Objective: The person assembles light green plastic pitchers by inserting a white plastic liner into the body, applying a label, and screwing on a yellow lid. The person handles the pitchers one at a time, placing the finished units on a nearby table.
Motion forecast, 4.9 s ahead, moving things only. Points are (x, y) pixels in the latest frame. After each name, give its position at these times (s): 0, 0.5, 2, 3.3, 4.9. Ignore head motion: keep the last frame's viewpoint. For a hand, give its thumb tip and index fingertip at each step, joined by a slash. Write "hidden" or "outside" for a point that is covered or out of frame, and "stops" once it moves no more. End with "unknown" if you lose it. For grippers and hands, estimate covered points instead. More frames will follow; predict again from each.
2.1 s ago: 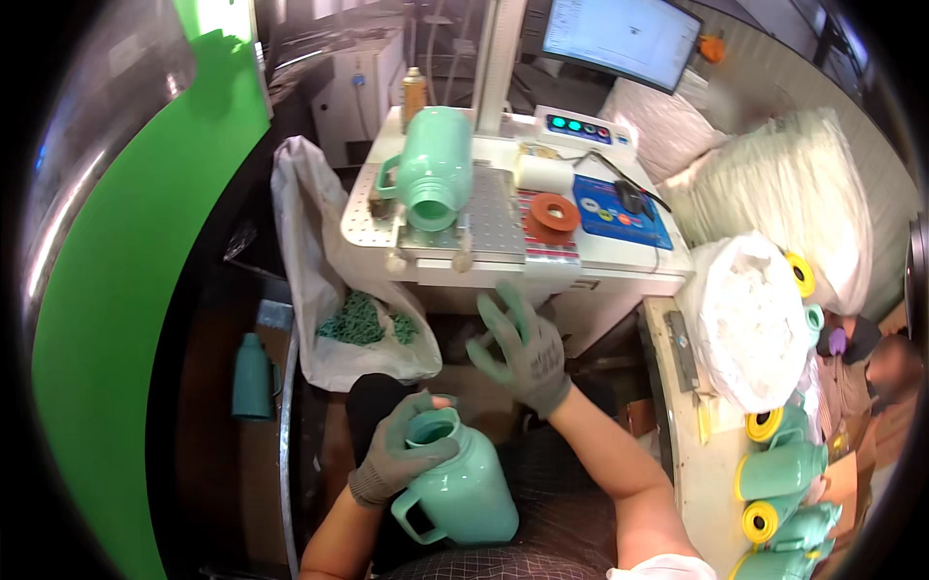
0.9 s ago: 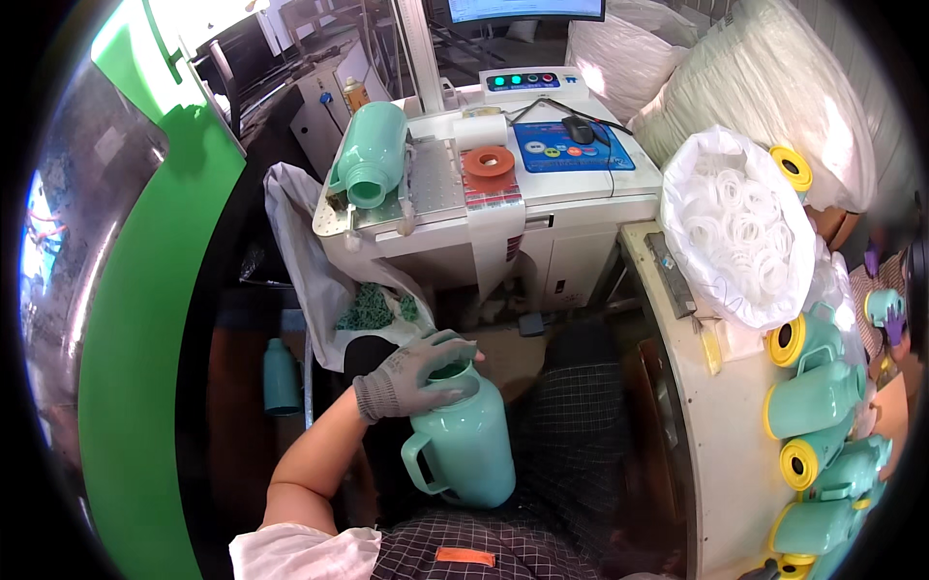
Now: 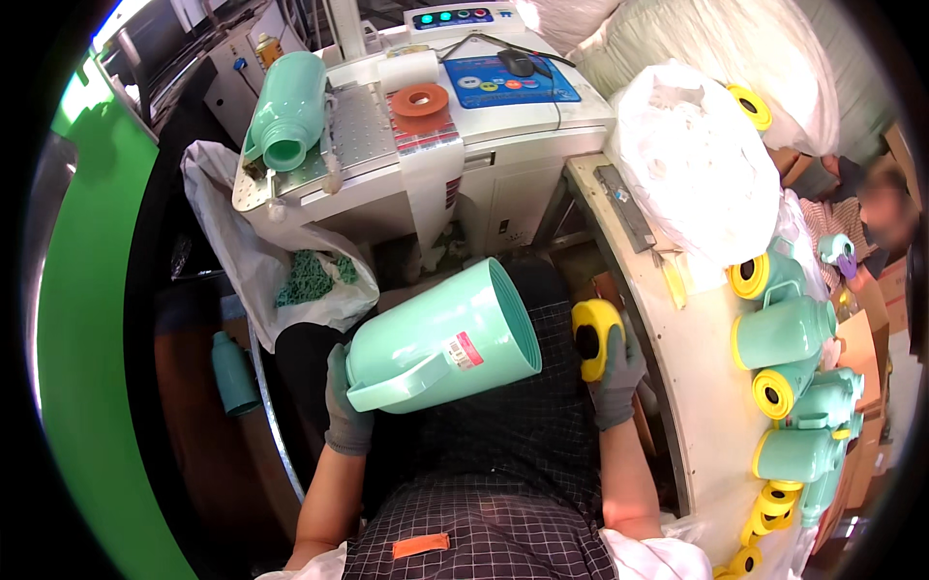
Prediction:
light green plastic pitcher: (443, 342) (452, 371) (423, 360) (790, 222) (790, 222)
round yellow lid: (595, 339) (545, 341) (545, 362) (824, 249) hidden
left hand: (337, 351)/(359, 338) (355, 363)/(381, 358) (300, 339)/(318, 316) (461, 395)/(456, 381) (334, 346)/(307, 330)
right hand: (610, 332)/(608, 318) (537, 388)/(547, 329) (605, 341)/(594, 295) (512, 326)/(533, 290) (551, 321)/(559, 294)

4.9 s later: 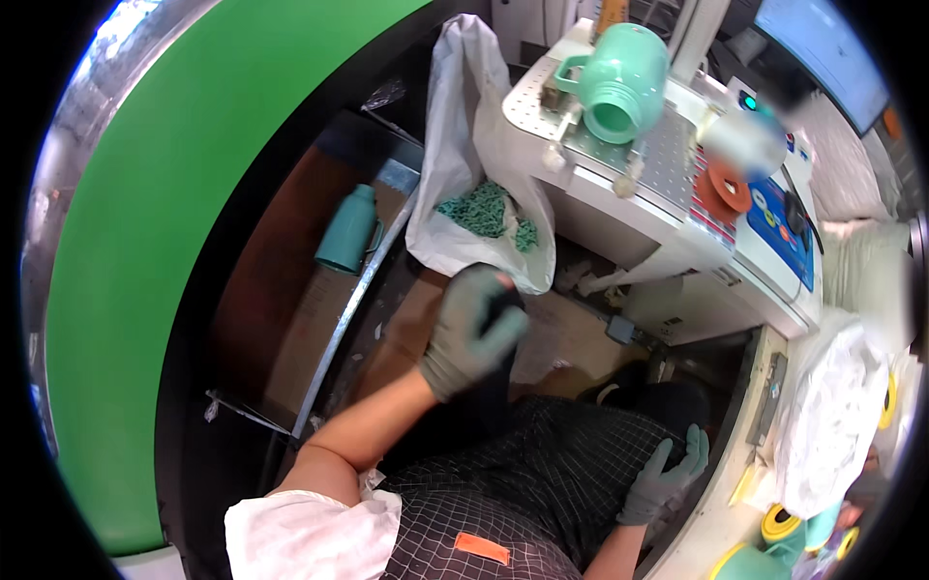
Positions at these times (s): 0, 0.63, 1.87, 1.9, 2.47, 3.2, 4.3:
light green plastic pitcher: (348, 229) hidden (532, 445) (533, 445) (545, 434) (532, 437) (549, 429)
left hand: (517, 319)/(504, 282) (375, 205)/(353, 184) (583, 518)/(647, 464) (582, 518)/(647, 466) (592, 496)/(629, 437) (551, 492)/(625, 437) (599, 473)/(628, 405)
right hand: (669, 445)/(692, 431) (663, 431)/(696, 422) (601, 513)/(606, 504) (598, 515)/(602, 506) (693, 519)/(691, 509) (712, 464)/(711, 465) (836, 446)/(840, 440)

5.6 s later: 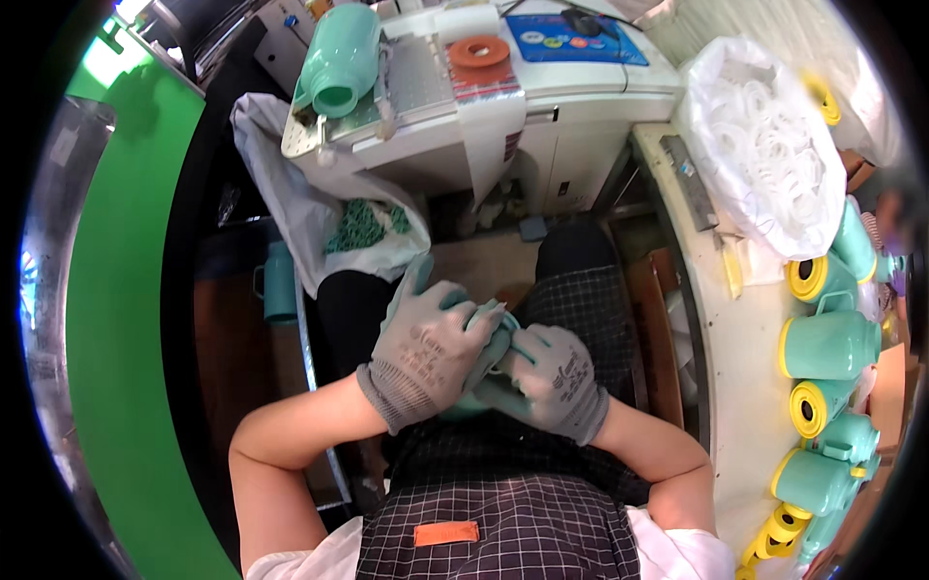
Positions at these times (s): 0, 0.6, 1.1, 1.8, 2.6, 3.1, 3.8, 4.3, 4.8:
light green plastic pitcher: (341, 57) (341, 57) (341, 57) (341, 57) (341, 57) (341, 57) (341, 57) (341, 57) (312, 107)
light green plastic pitcher: (476, 380) (484, 371) (500, 355) (500, 355) (500, 355) (507, 345) (460, 328) (503, 267) (558, 82)
small red and white label: hidden hidden hidden (523, 144) (521, 191) (472, 239) (402, 312) (482, 207) (509, 35)
left hand: (484, 349)/(497, 304) (512, 331)/(518, 309) (476, 171)/(448, 156) (516, 154)/(507, 131) (507, 204)/(502, 192) (587, 411)/(595, 394) (391, 320)/(386, 315) (333, 209)/(292, 179) (320, 176)/(278, 128)
right hand: (480, 391)/(495, 367) (515, 376)/(533, 357) (597, 249)/(595, 232) (521, 169)/(517, 148) (559, 171)/(573, 146) (601, 384)/(602, 355) (508, 416)/(534, 343) (594, 319)/(598, 267) (606, 185)/(671, 111)

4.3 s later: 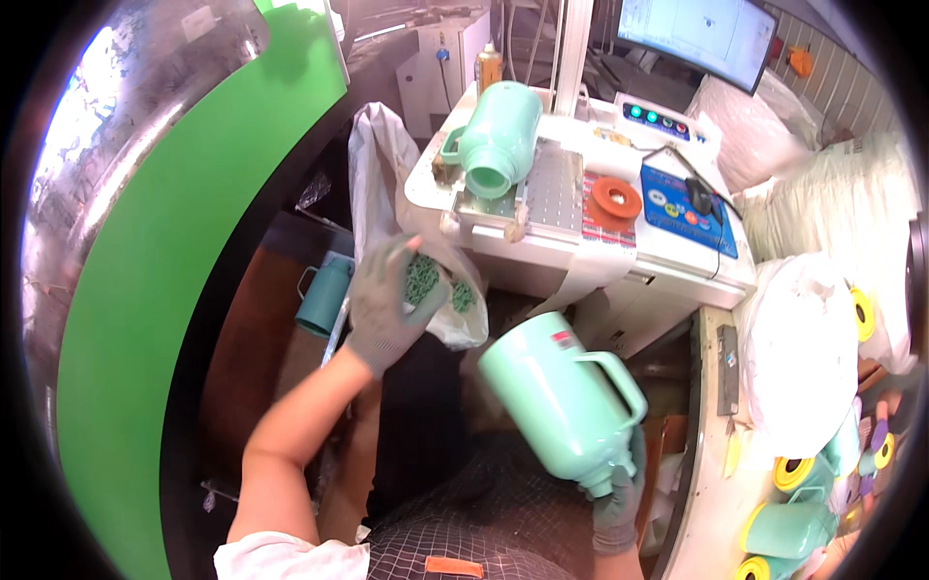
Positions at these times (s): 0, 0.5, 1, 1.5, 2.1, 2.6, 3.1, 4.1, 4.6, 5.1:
light green plastic pitcher: (499, 136) (481, 195) (475, 455) (489, 453) (507, 455) (508, 454) (518, 463) (523, 463) (516, 464) (531, 434)
light green plastic pitcher: (559, 399) (679, 275) (498, 136) stops
light green pitcher with yellow lid: outside outside outside outside outside outside hidden (825, 540) stops
round yellow lid: hidden hidden hidden hidden hidden hidden hidden outside outside (675, 464)
small red and white label: (562, 341) (658, 213) hidden hidden hidden hidden hidden hidden hidden hidden
left hand: (438, 285)/(417, 239) (461, 264)/(461, 209) (485, 456)/(477, 390) (472, 444)/(472, 393) (503, 391)/(521, 360) (520, 394)/(533, 365) (534, 409)/(546, 375) (557, 420)/(562, 387) (523, 415)/(539, 389) (445, 378)/(464, 379)
right hand: (621, 468)/(631, 423) (679, 374)/(747, 329) (481, 190)/(474, 141) (515, 303)/(560, 245) outside unknown

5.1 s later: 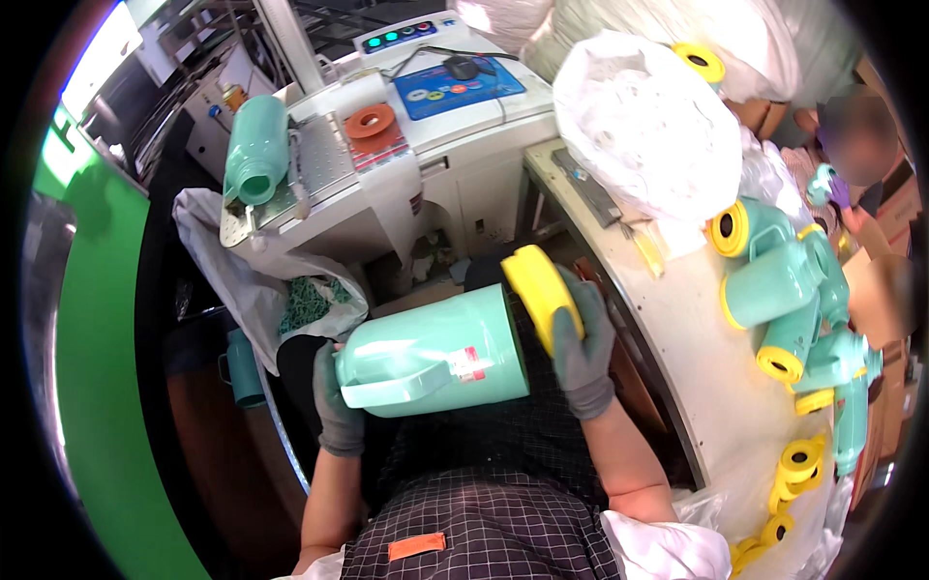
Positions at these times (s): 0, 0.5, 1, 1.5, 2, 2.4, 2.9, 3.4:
light green plastic pitcher: (433, 355) (436, 370) (438, 373) (787, 176) (748, 127) stops
light green plastic pitcher: (244, 368) (244, 368) (244, 368) (244, 368) (244, 368) (255, 370) (239, 407) (436, 393)
round yellow lid: (541, 297) (481, 342) (517, 305) (763, 228) (755, 96) stops
left hand: (329, 357)/(345, 348) (363, 366)/(377, 359) (376, 441)/(332, 387) (427, 372)/(421, 334) (309, 342)/(283, 327) (259, 386)/(267, 393) (223, 420)/(224, 408) (344, 385)/(314, 352)
right hand: (555, 311)/(561, 271) (504, 404)/(509, 335) (547, 321)/(531, 304) (798, 250)/(781, 230) (535, 300)/(537, 282) (541, 296)/(545, 286) (398, 333)/(394, 315) (452, 372)/(465, 320)

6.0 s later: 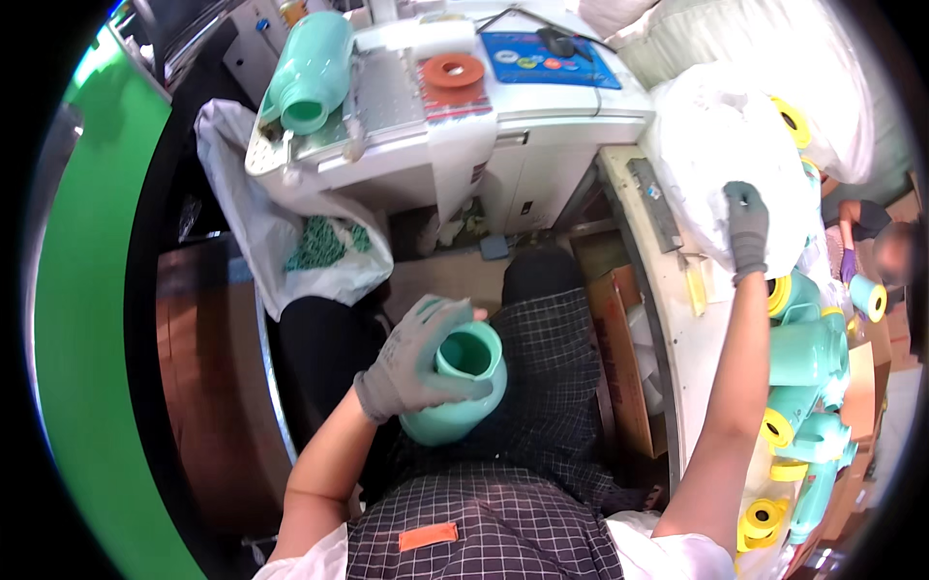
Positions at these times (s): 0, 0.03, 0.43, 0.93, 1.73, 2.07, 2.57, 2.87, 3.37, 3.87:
light green plastic pitcher: (456, 389) (456, 385) (463, 383) (433, 415) (459, 394) (486, 361) (490, 282) (481, 271) (474, 263) (454, 261)
white strip of label backing paper: (459, 159) (459, 159) (459, 159) (459, 159) (459, 159) (450, 156) (471, 156) (464, 156) (465, 141) (487, 150)
left hand: (478, 393)/(476, 317) (479, 392)/(477, 315) (490, 384)/(471, 287) (464, 383)/(456, 353) (462, 339)/(461, 317) (464, 195)/(456, 186) (459, 194)/(443, 161) (440, 195)/(416, 163) (475, 183)/(469, 165) (392, 270)/(377, 260)
right hand: (732, 190)/(730, 187) (740, 190)/(735, 186) (516, 344)/(516, 334) (462, 404)/(467, 365) (458, 385)/(480, 359) (504, 325)/(524, 291) (488, 213)/(485, 181) (481, 221)/(485, 182) (468, 218)/(477, 177) (513, 287)/(547, 223)

